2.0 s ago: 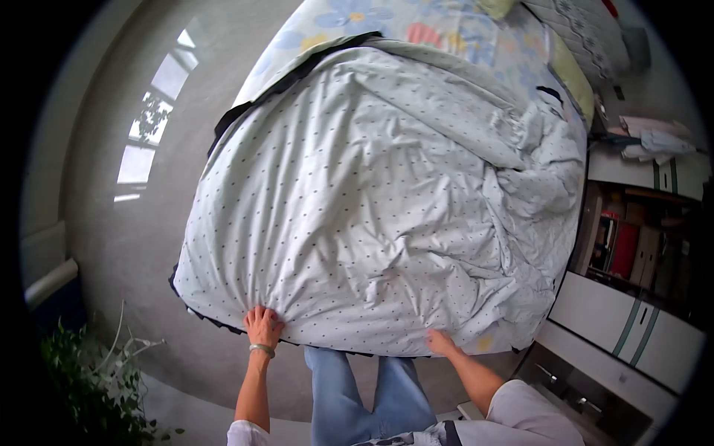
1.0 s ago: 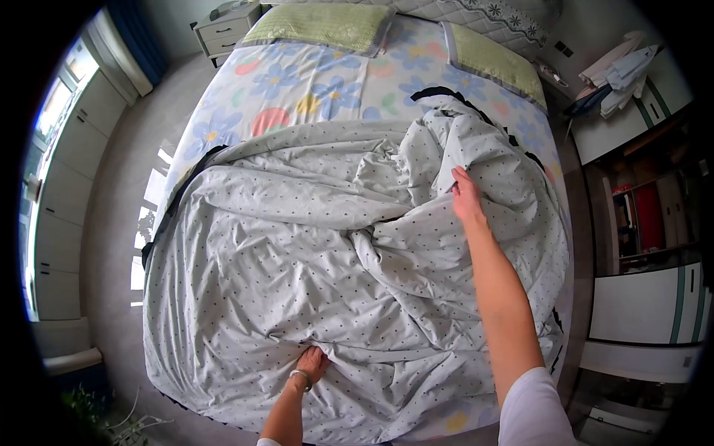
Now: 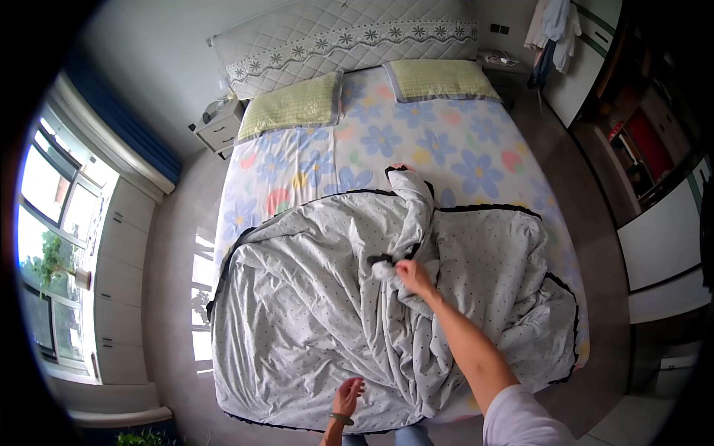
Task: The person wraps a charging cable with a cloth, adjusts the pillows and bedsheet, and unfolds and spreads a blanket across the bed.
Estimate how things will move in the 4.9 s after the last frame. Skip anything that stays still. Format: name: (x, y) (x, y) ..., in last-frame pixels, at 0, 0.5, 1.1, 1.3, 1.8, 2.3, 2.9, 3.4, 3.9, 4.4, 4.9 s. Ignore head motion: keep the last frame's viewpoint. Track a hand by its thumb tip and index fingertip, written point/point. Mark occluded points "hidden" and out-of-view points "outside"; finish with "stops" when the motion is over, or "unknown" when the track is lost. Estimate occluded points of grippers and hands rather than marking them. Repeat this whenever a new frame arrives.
white polka-dot blanket with black trim: (374, 307) (365, 331) (350, 348) (348, 349) (339, 411) (324, 421) (283, 432) (209, 406) (203, 366) (165, 332) (238, 334)
left hand: (356, 382)/(360, 381) (432, 381)/(415, 379) outside outside (409, 421)/(371, 398) outside (249, 442)/(245, 422) outside outside (180, 369)/(180, 363) (233, 367)/(232, 376)
right hand: (398, 269)/(395, 267) (454, 438)/(451, 442) (444, 375)/(473, 338) (464, 367)/(489, 335) outside (421, 407)/(407, 414) outside (196, 365)/(210, 361) (238, 300)/(243, 300) (126, 239)/(132, 227) (274, 396)/(278, 397)

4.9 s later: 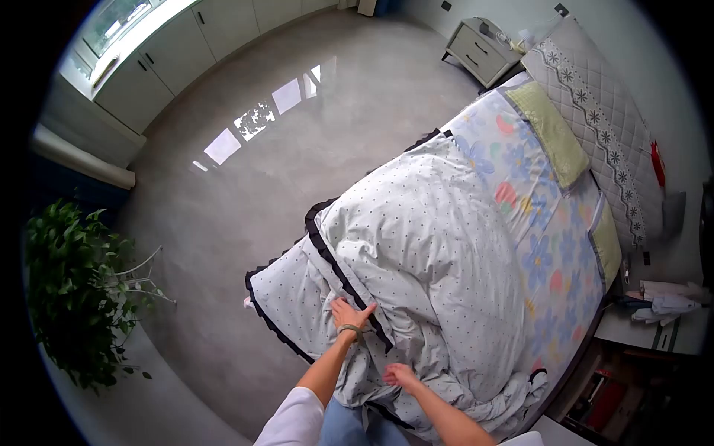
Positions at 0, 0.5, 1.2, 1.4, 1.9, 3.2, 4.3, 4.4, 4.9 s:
white polka-dot blanket with black trim: (413, 284) (402, 308) (427, 312) (435, 320) (501, 389) (482, 384) outside outside (591, 435)
left hand: (363, 302)/(342, 302) (313, 351)/(315, 344) (261, 246)/(255, 230) (288, 283)/(284, 265) (439, 422)/(451, 415) outside unknown
right hand: (389, 367)/(384, 366) (394, 389)/(369, 398) (446, 403)/(435, 398) (424, 404)/(416, 402) (453, 429)/(444, 426) (475, 426)/(473, 422) (541, 433)/(535, 427) (543, 423)/(537, 418) (638, 391)/(635, 383)

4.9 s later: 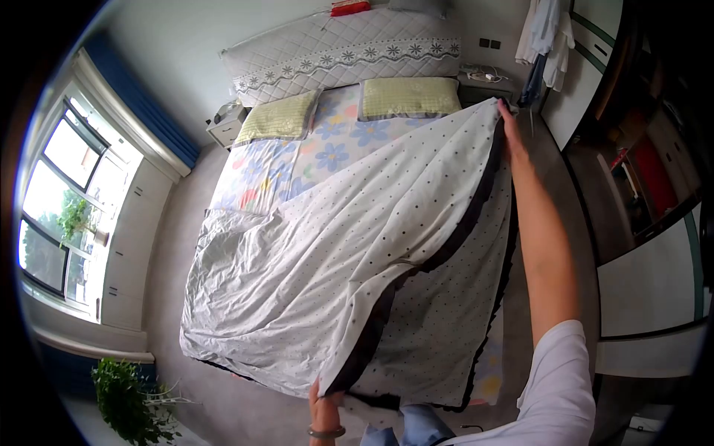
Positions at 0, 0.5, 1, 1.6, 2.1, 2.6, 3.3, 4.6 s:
white polka-dot blanket with black trim: (357, 273) (361, 295) (356, 314) (338, 329) (347, 353) (373, 344) (392, 354) (382, 318)
left hand: (335, 388)/(331, 372) (453, 353)/(451, 332) (409, 394)/(410, 389) (427, 401)/(414, 400) (443, 414)/(443, 411) (465, 408)/(465, 407) (492, 403)/(492, 405) (487, 401)/(482, 399)
right hand: (499, 100)/(486, 107) (471, 335)/(453, 350) (477, 337)/(472, 331) (447, 393)/(459, 388) (488, 402)/(488, 395) (509, 393)/(514, 389) (502, 355)/(503, 349) (499, 346)/(499, 345)

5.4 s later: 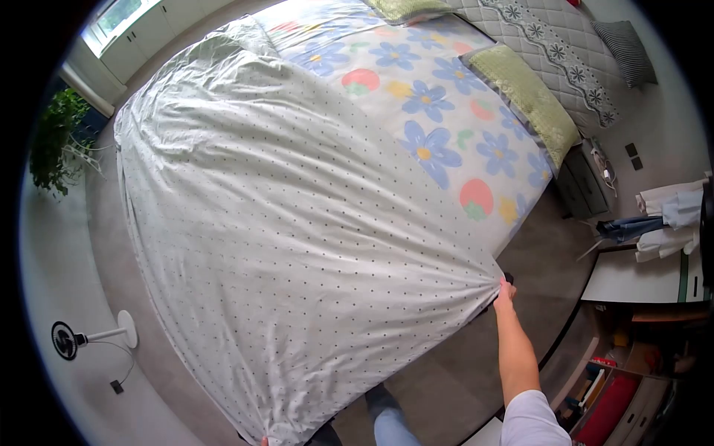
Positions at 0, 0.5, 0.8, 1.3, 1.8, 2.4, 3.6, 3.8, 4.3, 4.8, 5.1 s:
white polka-dot blanket with black trim: (284, 229) (280, 228) (292, 232) (257, 255) (210, 294) (221, 137) stops
left hand: (263, 437)/(266, 442) (262, 444)/(259, 445) outside (270, 444)/(271, 443) (295, 445)/(283, 439) outside (140, 410)/(144, 410) (109, 363)/(112, 364) (77, 300)/(78, 300) (62, 191)/(64, 190) (67, 194)/(68, 194)
right hand: (498, 275)/(495, 277) (491, 262)/(486, 265) (562, 238)/(560, 239) (461, 311)/(464, 301) (259, 433)/(261, 421) outside/(276, 442) (196, 352)/(202, 351) (156, 298)/(161, 296) (117, 240)/(123, 242) (108, 151)/(111, 153) (115, 93)/(118, 94)

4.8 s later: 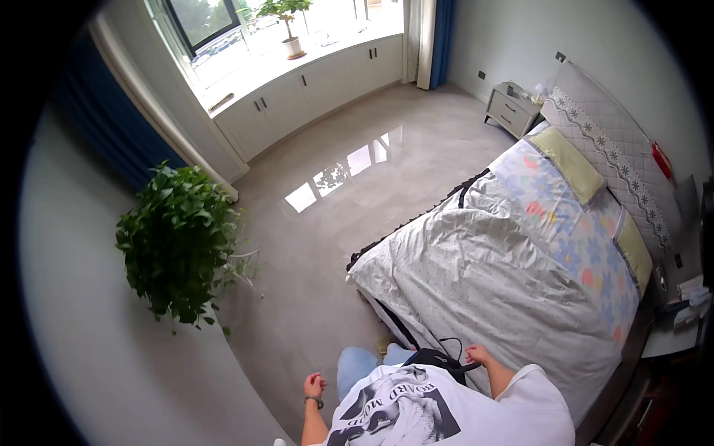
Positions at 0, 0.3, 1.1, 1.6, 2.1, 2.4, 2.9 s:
white polka-dot blanket with black trim: (480, 295) (480, 295) (480, 295) (480, 295) (499, 317) (497, 320) (504, 300)
left hand: (318, 377)/(319, 375) (306, 368)/(307, 368) (354, 143)/(354, 146) (455, 144)/(454, 146) (503, 189)/(509, 191) (504, 193)/(504, 193) (497, 177)/(499, 176)
right hand: (467, 351)/(464, 351) (435, 272)/(432, 271) (416, 265)/(414, 268) (465, 193)/(467, 196) (473, 192)/(486, 200) (477, 201)/(482, 205) (476, 176)/(482, 180)

